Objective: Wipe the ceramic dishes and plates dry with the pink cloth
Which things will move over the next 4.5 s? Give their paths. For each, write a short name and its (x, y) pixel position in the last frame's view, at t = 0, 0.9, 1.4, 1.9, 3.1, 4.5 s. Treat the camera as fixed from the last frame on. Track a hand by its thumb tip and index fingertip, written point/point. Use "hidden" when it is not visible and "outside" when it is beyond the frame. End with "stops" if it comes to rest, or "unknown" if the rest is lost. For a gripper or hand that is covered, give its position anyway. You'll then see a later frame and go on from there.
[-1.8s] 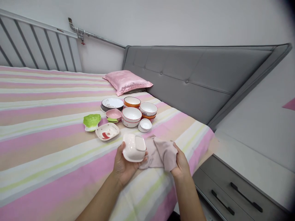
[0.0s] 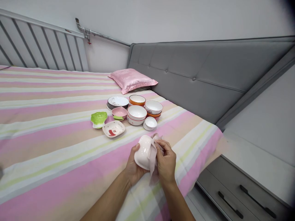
pink square cat dish: (143, 153) (143, 151) (147, 149) (154, 155) (154, 154) (136, 146)
pink cloth: (154, 158) (153, 160) (151, 150) (160, 155) (164, 167) (147, 153)
left hand: (140, 144)/(150, 145) (137, 145)/(149, 141) (149, 153)/(154, 139) (161, 176)/(153, 138) (165, 173)/(150, 136) (133, 138)/(151, 138)
right hand: (156, 144)/(154, 142) (153, 147)/(153, 147) (152, 152)/(149, 143) (165, 146)/(155, 136) (164, 142)/(154, 137) (139, 162)/(153, 133)

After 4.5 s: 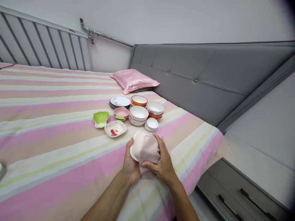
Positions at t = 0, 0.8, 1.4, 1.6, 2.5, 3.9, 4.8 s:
pink square cat dish: (139, 146) (140, 149) (143, 154) (142, 154) (142, 157) (136, 144) (142, 150)
pink cloth: (149, 153) (153, 161) (158, 162) (159, 163) (151, 164) (156, 164) (155, 155)
left hand: (136, 138)/(153, 139) (133, 139)/(152, 140) (135, 141)/(154, 145) (134, 141)/(154, 145) (142, 146)/(151, 149) (127, 140)/(140, 137) (135, 143)/(148, 142)
right hand: (142, 163)/(156, 134) (152, 164)/(155, 137) (159, 160)/(156, 141) (161, 154)/(156, 141) (157, 151)/(152, 139) (163, 150)/(156, 146) (152, 156)/(149, 145)

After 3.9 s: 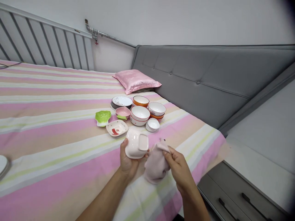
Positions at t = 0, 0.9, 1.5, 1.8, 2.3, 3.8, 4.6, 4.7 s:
pink square cat dish: (137, 144) (144, 149) (146, 150) (145, 149) (141, 147) (148, 153) stops
pink cloth: (157, 163) (156, 154) (156, 162) (156, 162) (158, 158) (158, 173) (187, 155) (184, 156)
left hand: (129, 139)/(142, 136) (137, 142)/(149, 142) (138, 144)/(151, 145) (137, 144)/(150, 144) (132, 141)/(144, 139) (140, 148)/(152, 145) (139, 146)/(150, 145) (141, 147)/(153, 148)
right hand: (164, 150)/(157, 146) (153, 156)/(150, 145) (160, 152)/(155, 143) (161, 152)/(156, 145) (157, 158)/(150, 153) (165, 152)/(164, 152) (210, 147)/(214, 151) (209, 147)/(214, 150)

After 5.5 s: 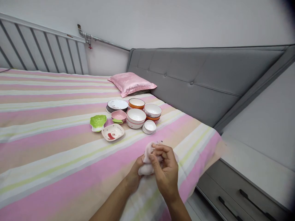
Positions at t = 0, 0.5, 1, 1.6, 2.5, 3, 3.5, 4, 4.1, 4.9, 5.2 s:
pink square cat dish: (147, 167) (147, 154) (155, 163) (158, 169) (149, 153) (143, 152) (141, 155) (145, 154) (147, 154) (154, 168) (150, 162)
pink cloth: (152, 153) (157, 152) (164, 151) (164, 152) (165, 150) (185, 112) (152, 147) (159, 141) (160, 141) (158, 151) (156, 151)
left hand: (146, 157)/(155, 158) (151, 162)/(149, 143) (161, 183)/(155, 143) (158, 183)/(162, 147) (146, 153)/(146, 148) (139, 152)/(140, 149) (141, 154)/(142, 150) (143, 154)/(143, 147) (144, 155)/(145, 146) (147, 162)/(157, 153) (143, 158)/(149, 148)
right hand: (152, 155)/(155, 148) (153, 153)/(152, 140) (163, 147)/(155, 139) (159, 152)/(155, 143) (168, 143)/(158, 142) (212, 102)/(197, 97) (149, 157)/(147, 141) (154, 152)/(154, 145) (156, 150)/(155, 146) (157, 157)/(153, 153) (155, 150)/(153, 152)

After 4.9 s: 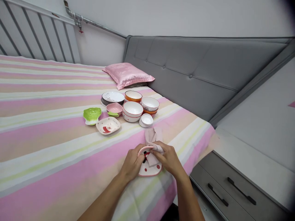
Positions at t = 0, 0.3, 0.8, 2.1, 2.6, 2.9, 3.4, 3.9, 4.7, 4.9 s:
pink square cat dish: (149, 161) (145, 156) (137, 148) (145, 157) (133, 149) (146, 146) (146, 160) (146, 161) (135, 151) (135, 150)
left hand: (143, 156)/(153, 147) (138, 152)/(145, 142) (130, 149)/(131, 140) (140, 144)/(144, 146) (125, 143)/(128, 141) unknown
right hand: (153, 151)/(149, 147) (151, 145)/(149, 146) (143, 145)/(139, 150) (150, 144)/(148, 141) (140, 146)/(141, 145) (153, 141)/(153, 140) (150, 151)/(148, 145) (151, 149)/(145, 141) (145, 146)/(142, 146) (146, 146)/(143, 145)

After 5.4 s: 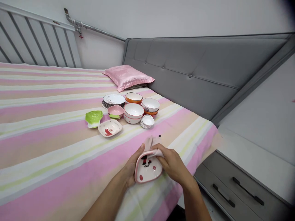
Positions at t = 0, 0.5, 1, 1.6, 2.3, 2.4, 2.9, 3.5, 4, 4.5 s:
pink square cat dish: (148, 167) (148, 164) (148, 166) (138, 151) (142, 156) (142, 155) (144, 155) (142, 154) (144, 156) (143, 153)
pink cloth: (153, 148) (156, 146) (153, 148) (157, 154) (148, 151) (147, 150) (145, 161) (148, 146) (143, 159) (149, 163)
left hand: (144, 143)/(156, 150) (145, 147)/(151, 145) (147, 148)/(152, 149) (131, 139)/(136, 136) (140, 143)/(148, 138) (138, 143)/(146, 138) (137, 144)/(145, 145) (138, 145)/(145, 141) (136, 144)/(145, 145) (136, 145)/(142, 142)
right hand: (160, 155)/(152, 152) (158, 150)/(158, 142) (155, 150)/(148, 143) (165, 146)/(161, 135) (148, 151)/(146, 146) (147, 151)/(144, 145) (145, 162)/(135, 156) (152, 150)/(146, 146) (143, 157)/(137, 152) (156, 166)/(143, 165)

